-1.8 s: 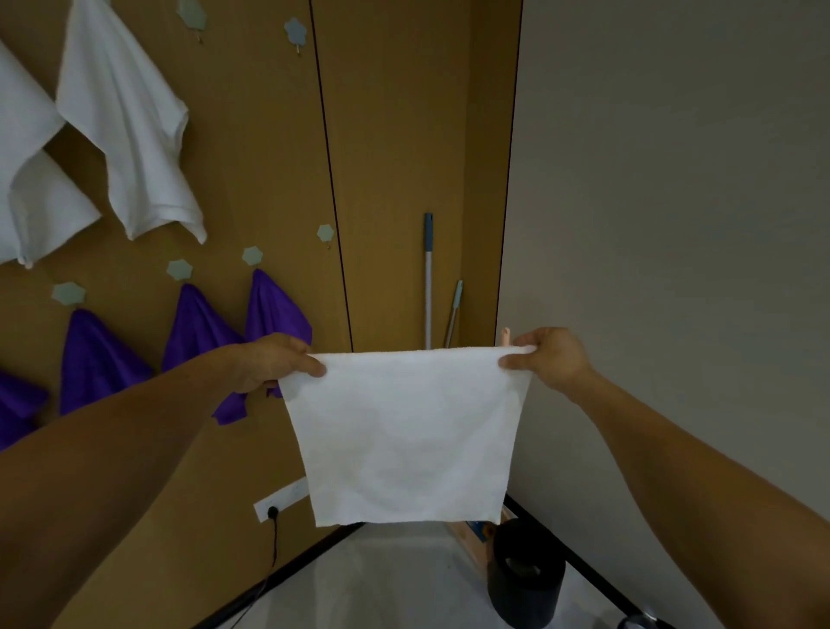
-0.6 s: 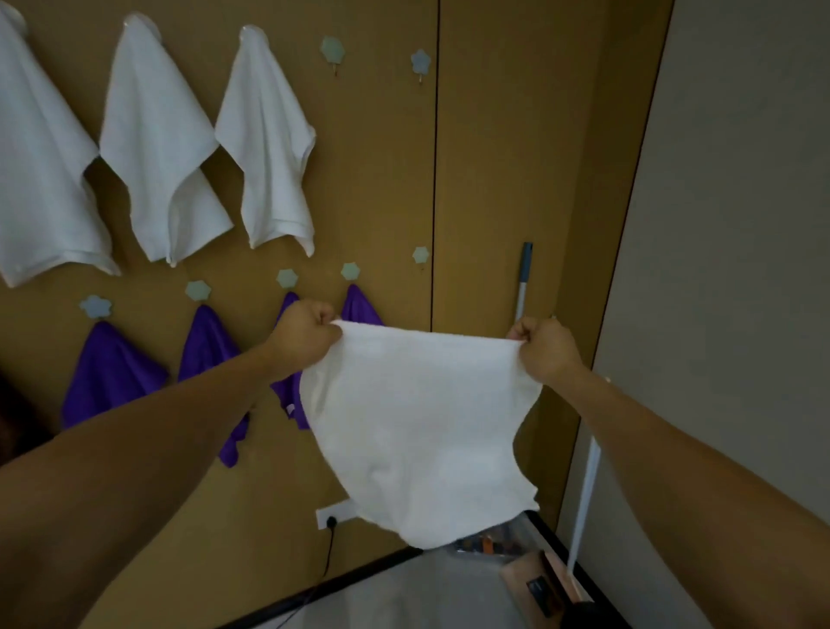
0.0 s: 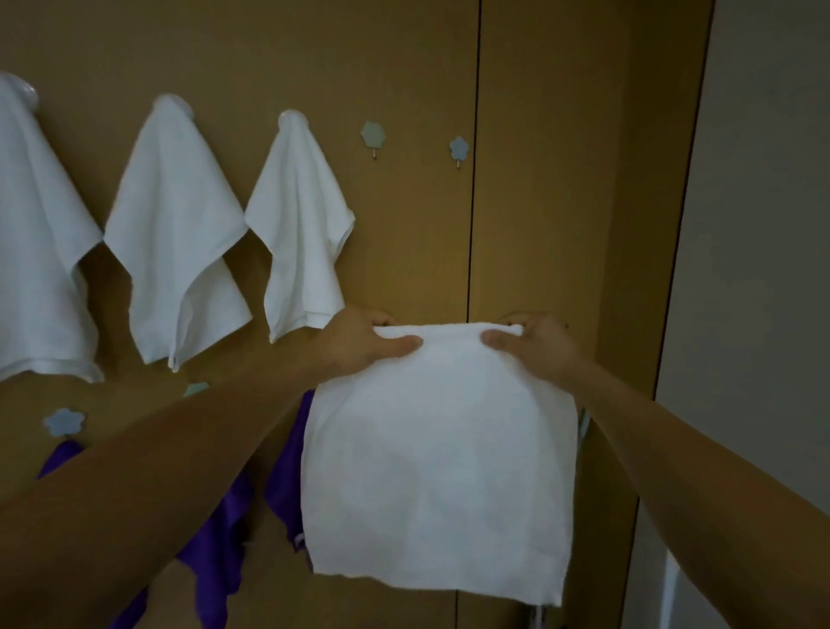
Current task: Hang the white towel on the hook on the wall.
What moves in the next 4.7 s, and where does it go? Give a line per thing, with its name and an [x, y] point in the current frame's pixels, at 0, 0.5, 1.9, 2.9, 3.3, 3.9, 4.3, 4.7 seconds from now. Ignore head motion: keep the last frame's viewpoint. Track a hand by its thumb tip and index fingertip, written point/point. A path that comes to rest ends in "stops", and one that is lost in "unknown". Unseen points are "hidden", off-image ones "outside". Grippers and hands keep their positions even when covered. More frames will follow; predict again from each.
white towel: [441, 460] [416, 332] [393, 266] [393, 268] [391, 271] [396, 274] [404, 280] [404, 280]
left hand: [422, 333]/[409, 335] [388, 220]/[383, 232] [375, 170]/[367, 183] [377, 203]/[380, 202] [374, 195]/[376, 199] [394, 199]/[365, 161] [397, 244]/[391, 208] [433, 398]/[430, 359]
right hand: [483, 331]/[498, 344] [447, 230]/[453, 232] [389, 165]/[400, 170] [391, 192]/[387, 191] [392, 198]/[394, 191] [394, 200]/[406, 185] [414, 238]/[424, 214] [467, 391]/[480, 364]

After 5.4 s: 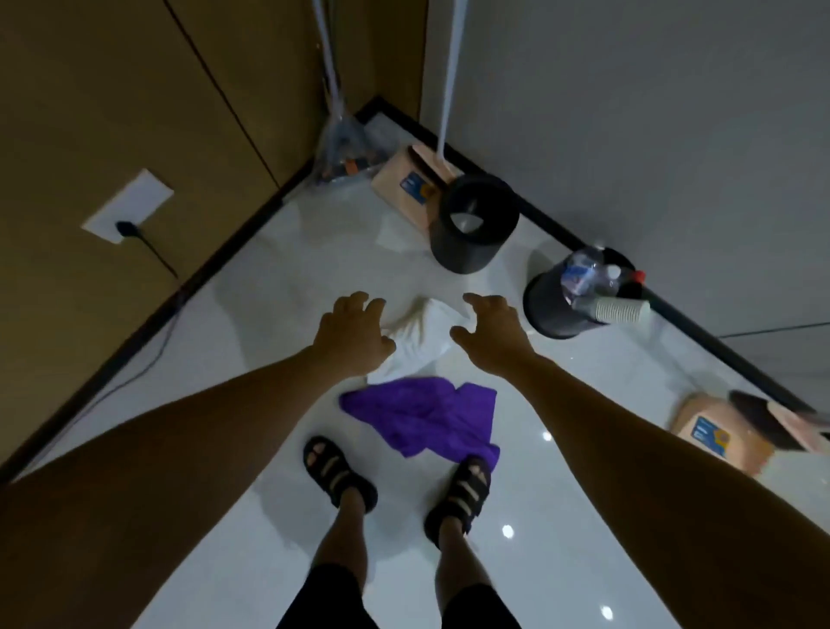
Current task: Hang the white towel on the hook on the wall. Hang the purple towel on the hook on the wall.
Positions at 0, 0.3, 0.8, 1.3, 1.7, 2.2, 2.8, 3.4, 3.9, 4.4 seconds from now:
purple towel: [428, 415] [428, 415] [425, 411] [429, 384] [444, 225] hidden hidden hidden hidden hidden
left hand: [390, 339]/[379, 296] [414, 404]/[410, 374] [401, 423]/[398, 398] [429, 384]/[425, 367] [407, 269]/[394, 267] unknown
right hand: [453, 328]/[467, 294] [457, 402]/[461, 381] [429, 435]/[433, 423] [437, 356]/[437, 357] [486, 179]/[474, 142] outside unknown

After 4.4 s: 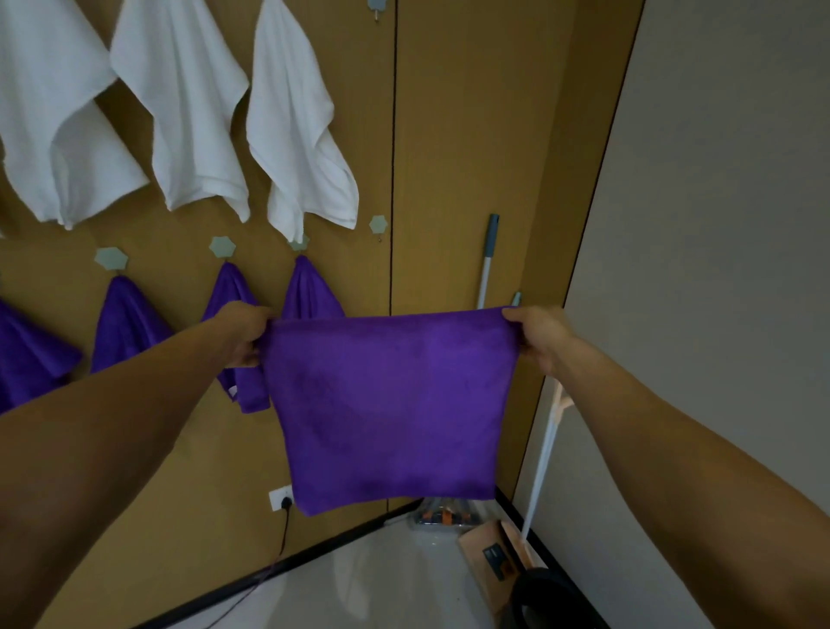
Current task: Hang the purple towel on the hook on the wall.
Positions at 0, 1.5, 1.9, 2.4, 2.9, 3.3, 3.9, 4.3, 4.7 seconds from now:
purple towel: [392, 409] [393, 407] [423, 394] [438, 377] [412, 359] [380, 300] [384, 310] stops
left hand: [276, 316]/[275, 325] [320, 336]/[303, 340] [350, 330]/[336, 332] [381, 297]/[390, 285] [406, 276]/[398, 291] [366, 232]/[361, 246] [361, 258]/[366, 269] [364, 257]/[361, 266] [383, 263]/[373, 247]
right hand: [502, 316]/[499, 316] [472, 347]/[493, 347] [513, 335]/[530, 339] [508, 293]/[497, 287] [430, 273]/[433, 281] [395, 228]/[400, 241] [388, 248]/[391, 254] [388, 253]/[398, 255] [383, 260]/[382, 243]

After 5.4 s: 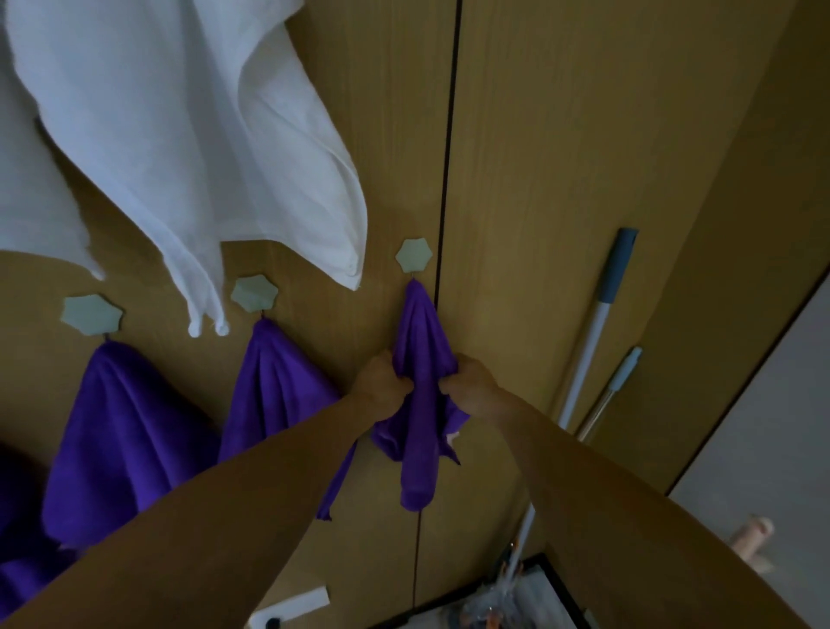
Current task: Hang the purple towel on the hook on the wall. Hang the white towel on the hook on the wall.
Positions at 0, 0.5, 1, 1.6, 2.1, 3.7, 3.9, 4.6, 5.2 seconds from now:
left hand: [405, 382]/[407, 378] [419, 472]/[389, 448] outside outside outside outside outside outside outside
right hand: [446, 388]/[435, 382] [447, 474]/[476, 447] outside outside outside outside outside unknown

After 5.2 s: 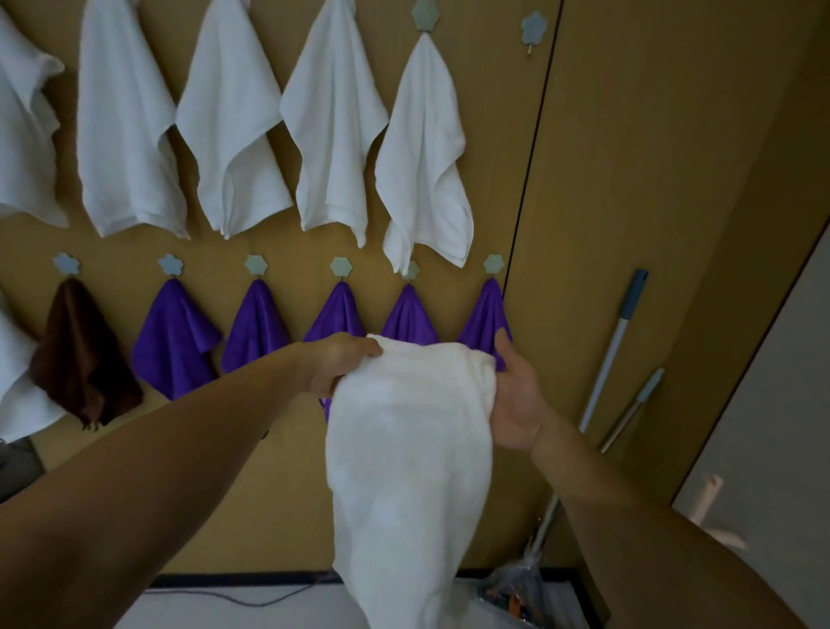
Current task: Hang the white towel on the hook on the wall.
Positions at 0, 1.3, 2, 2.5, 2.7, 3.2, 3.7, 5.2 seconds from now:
white towel: [410, 467] [414, 457] [404, 440] [413, 419] [409, 420] [454, 427] [502, 392] [542, 197]
left hand: [383, 350]/[382, 362] [321, 377]/[328, 372] [309, 341]/[311, 339] [305, 317]/[311, 307] [320, 300]/[312, 309] [353, 320]/[354, 307] [420, 301]/[418, 298] [537, 70]/[532, 92]
right hand: [487, 331]/[428, 361] [511, 373]/[508, 373] [525, 353]/[525, 358] [538, 350]/[547, 336] [557, 331]/[556, 343] [571, 362]/[580, 353] [582, 328]/[586, 328] [574, 83]/[590, 95]

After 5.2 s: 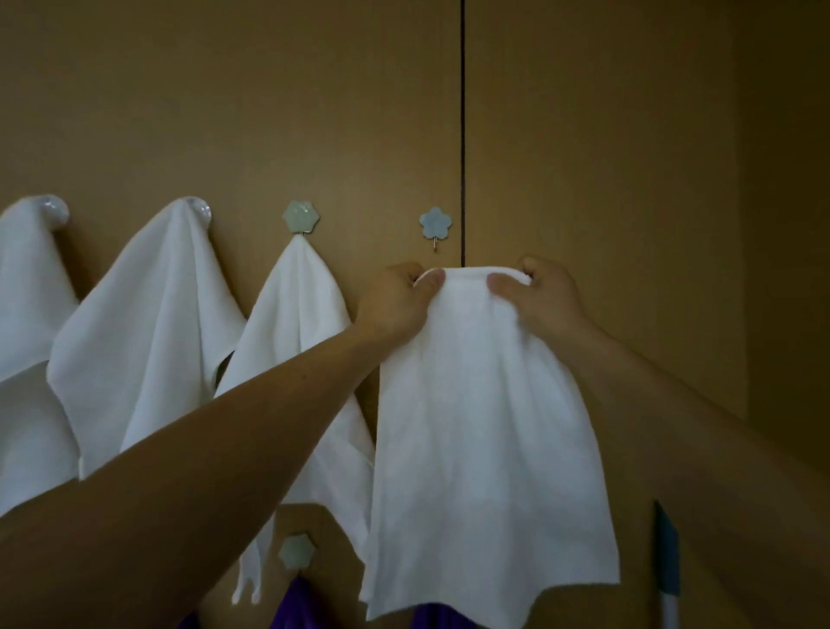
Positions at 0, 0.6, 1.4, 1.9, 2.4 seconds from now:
white towel: [480, 441] [453, 373] [449, 388] [442, 398] [444, 394]
left hand: [437, 266]/[436, 292] [409, 224]/[402, 245] [440, 259]/[428, 272] [422, 277]/[434, 277] [427, 324]/[414, 302]
right hand: [492, 277]/[517, 290] [461, 230]/[474, 235] [444, 259]/[441, 264] [451, 278]/[439, 270] [458, 335]/[473, 307]

